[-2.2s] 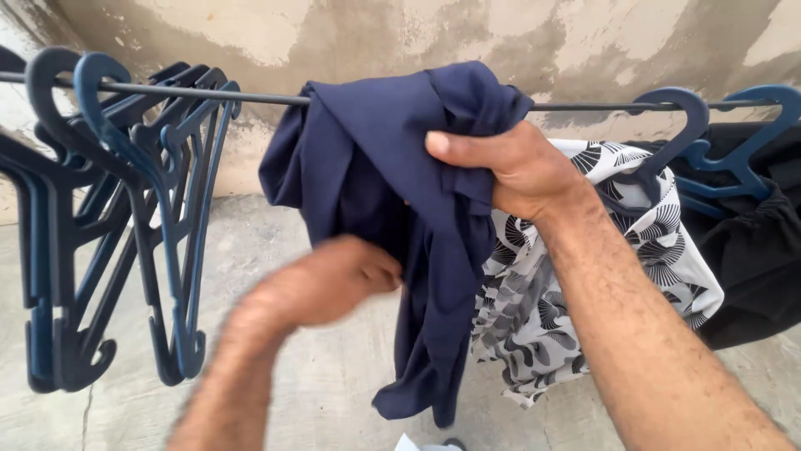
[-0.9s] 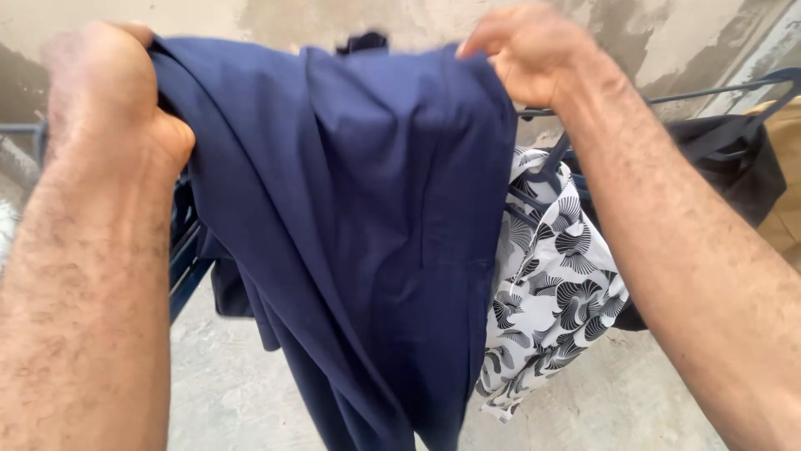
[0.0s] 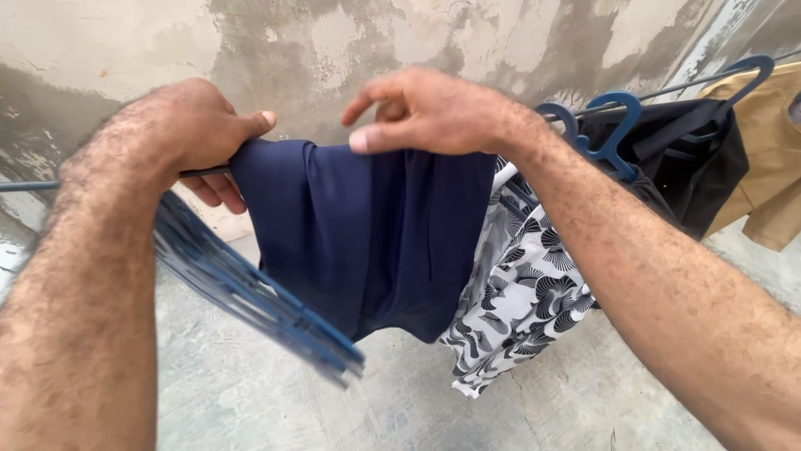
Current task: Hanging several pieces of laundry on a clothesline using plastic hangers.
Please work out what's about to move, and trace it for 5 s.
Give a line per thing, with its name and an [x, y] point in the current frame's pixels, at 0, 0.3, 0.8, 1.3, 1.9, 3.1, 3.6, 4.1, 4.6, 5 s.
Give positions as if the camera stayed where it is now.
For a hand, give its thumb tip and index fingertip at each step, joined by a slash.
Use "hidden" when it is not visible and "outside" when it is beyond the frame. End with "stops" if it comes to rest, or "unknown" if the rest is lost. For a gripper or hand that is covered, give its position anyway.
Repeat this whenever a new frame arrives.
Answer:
navy blue trousers: [369, 232] [375, 237] [374, 267] [371, 252] [388, 265] [406, 255] [405, 257] [379, 212] stops
bunch of blue plastic hangers: [244, 288] [162, 306] [193, 300] [146, 314] [221, 303] stops
black and white patterned shirt on hanger: [526, 288] [526, 288] [526, 288] [526, 288] [526, 288] [558, 287] [551, 285] [540, 254] stops
left hand: [257, 112]/[230, 172] [248, 117]/[225, 154] [323, 212]/[298, 184] [194, 214]/[193, 215] [305, 239]/[276, 166] [495, 172]/[486, 125] [485, 172]/[483, 122] [499, 107]/[508, 84] [276, 110]/[298, 98] [89, 161]/[75, 162]
right hand: [357, 136]/[353, 116] [379, 155]/[406, 153] [414, 190]/[438, 156] [478, 162]/[500, 138] [388, 186]/[398, 162] [572, 158]/[577, 161] [555, 194]/[564, 182] [567, 183]/[550, 181] [318, 207]/[313, 210] [151, 209]/[182, 205]

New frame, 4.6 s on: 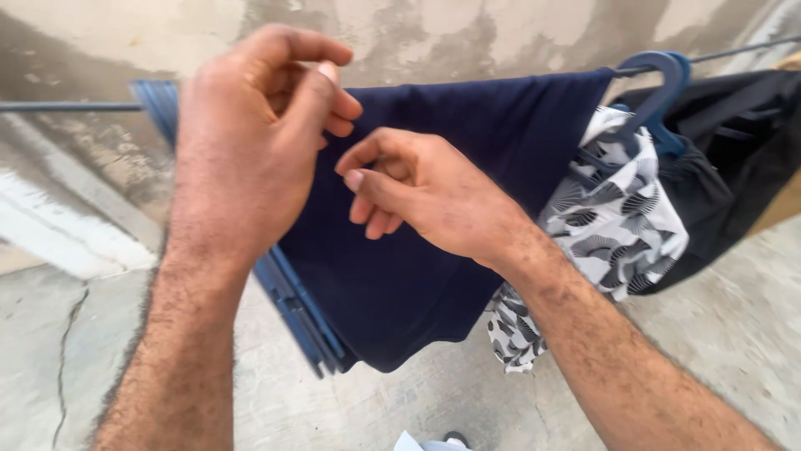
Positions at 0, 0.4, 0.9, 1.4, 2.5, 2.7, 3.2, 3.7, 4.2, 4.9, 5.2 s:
bunch of blue plastic hangers: [288, 294] [288, 294] [206, 249] [195, 251] [246, 267] [247, 253] [287, 234] stops
blue plastic hanger: hidden hidden [222, 247] [224, 227] [316, 193] [284, 176] [392, 226] [537, 345] [549, 366] [657, 399] outside
left hand: [318, 66]/[339, 55] [136, 117]/[122, 118] [190, 114]/[183, 139] [182, 113]/[158, 135] [231, 127]/[196, 99] [235, 121]/[208, 95] [280, 157]/[238, 116] [455, 286]/[448, 267] [523, 305]/[510, 261] [629, 339]/[624, 299] [679, 389]/[682, 345]
right hand: [355, 171]/[348, 175] [193, 167]/[221, 166] [191, 137]/[201, 136] [201, 104]/[213, 96] [209, 11]/[221, 32] [184, 2]/[213, 29] [429, 103]/[417, 139] [622, 237]/[580, 271] [579, 290]/[560, 319] [691, 342]/[663, 367] [757, 407]/[718, 428]

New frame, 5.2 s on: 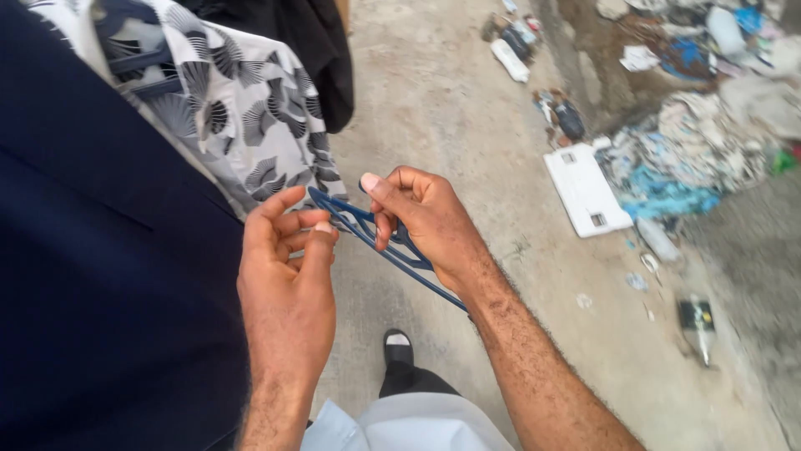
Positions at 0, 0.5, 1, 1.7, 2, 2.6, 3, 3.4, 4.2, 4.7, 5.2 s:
blue plastic hanger: [388, 244] [431, 376] outside outside outside outside outside outside outside outside outside
left hand: [323, 229]/[300, 194] [397, 327]/[392, 273] [403, 442]/[417, 373] outside outside outside outside unknown
right hand: [368, 179]/[377, 211] [430, 291]/[421, 309] outside/[431, 447] outside outside outside outside unknown

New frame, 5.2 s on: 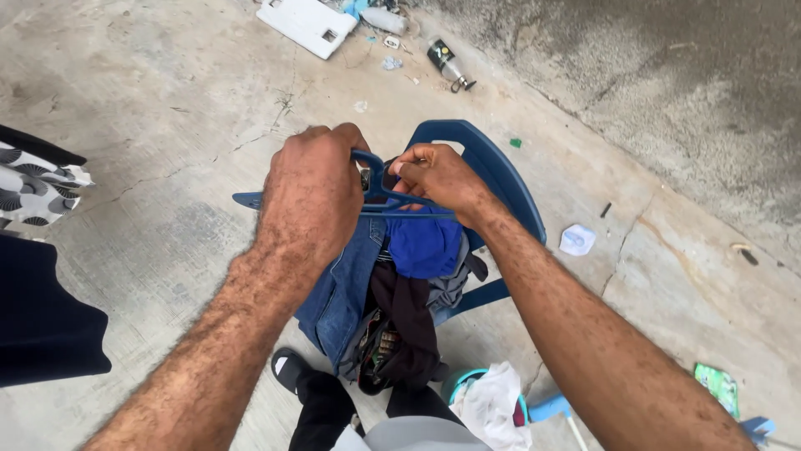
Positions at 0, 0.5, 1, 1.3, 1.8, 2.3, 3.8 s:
blue plastic hanger: [369, 204] [350, 208] [344, 187] [341, 195] [350, 202] [339, 169] [385, 121]
royal blue trousers: [423, 241] [423, 241] [425, 205] [423, 211] [419, 232] [402, 259] [407, 223]
left hand: [344, 165]/[353, 160] [327, 172]/[341, 165] [318, 165]/[331, 158] [312, 162]/[322, 157] [315, 179]/[322, 154] [354, 207]/[357, 181] [434, 177]/[401, 131]
right hand: [395, 166]/[392, 175] [422, 192]/[432, 186] [433, 207]/[434, 204] [449, 178]/[452, 178] [476, 140]/[474, 136] [430, 133]/[431, 122] [427, 187]/[427, 169]

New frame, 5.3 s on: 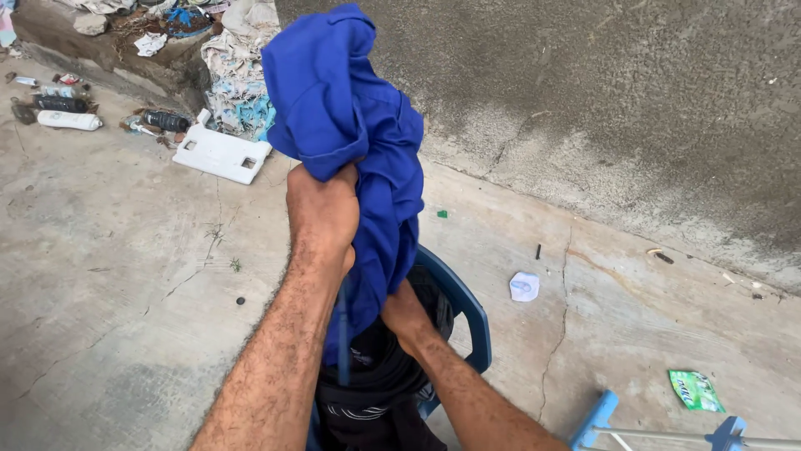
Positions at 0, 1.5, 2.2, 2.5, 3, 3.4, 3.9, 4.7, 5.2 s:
blue plastic hanger: [343, 326] hidden outside outside outside outside hidden hidden outside
royal blue trousers: [363, 163] [231, 302] outside outside outside outside outside outside outside
black garment with white stripes: [382, 370] outside stops
left hand: [353, 164]/[356, 165] [174, 241]/[165, 225] outside outside outside outside outside outside outside
right hand: [355, 288]/[371, 260] [269, 259]/[198, 285] outside outside outside outside outside outside outside

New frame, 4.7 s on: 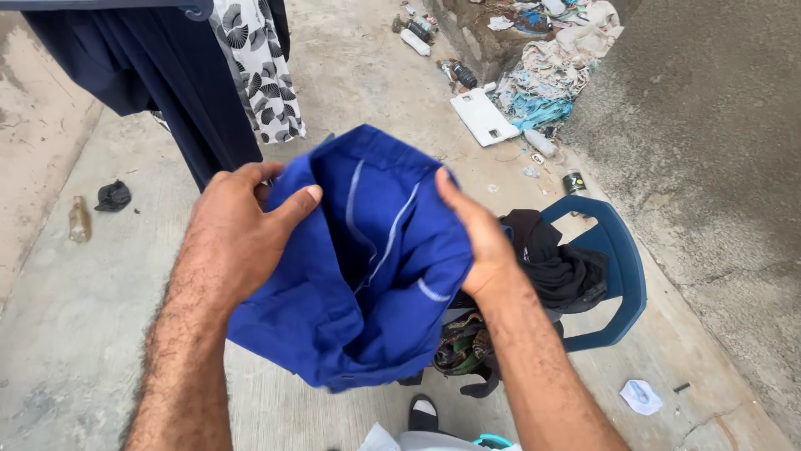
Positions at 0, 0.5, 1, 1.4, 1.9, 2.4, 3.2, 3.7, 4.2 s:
blue plastic hanger: hidden [284, 279] [292, 285] [309, 280] [316, 282] [298, 237] [335, 185] [375, 240] [379, 185]
royal blue trousers: [357, 263] [398, 247] [398, 239] [387, 238] [353, 244] [355, 268] [369, 262] [343, 266] [360, 270]
left hand: [307, 186]/[273, 170] [278, 190]/[284, 196] [294, 188]/[299, 201] [304, 195]/[312, 207] [297, 181]/[276, 175] [264, 132]/[244, 135] [265, 223]/[261, 220] [199, 180]/[210, 190] [350, 209]/[338, 199]
right hand: [437, 176]/[409, 187] [383, 137]/[380, 149] [400, 142]/[411, 139] [369, 156]/[372, 160] [336, 165]/[319, 169] [313, 230]/[309, 208] [366, 165]/[353, 166] [403, 224]/[400, 211] [366, 206]/[366, 194]

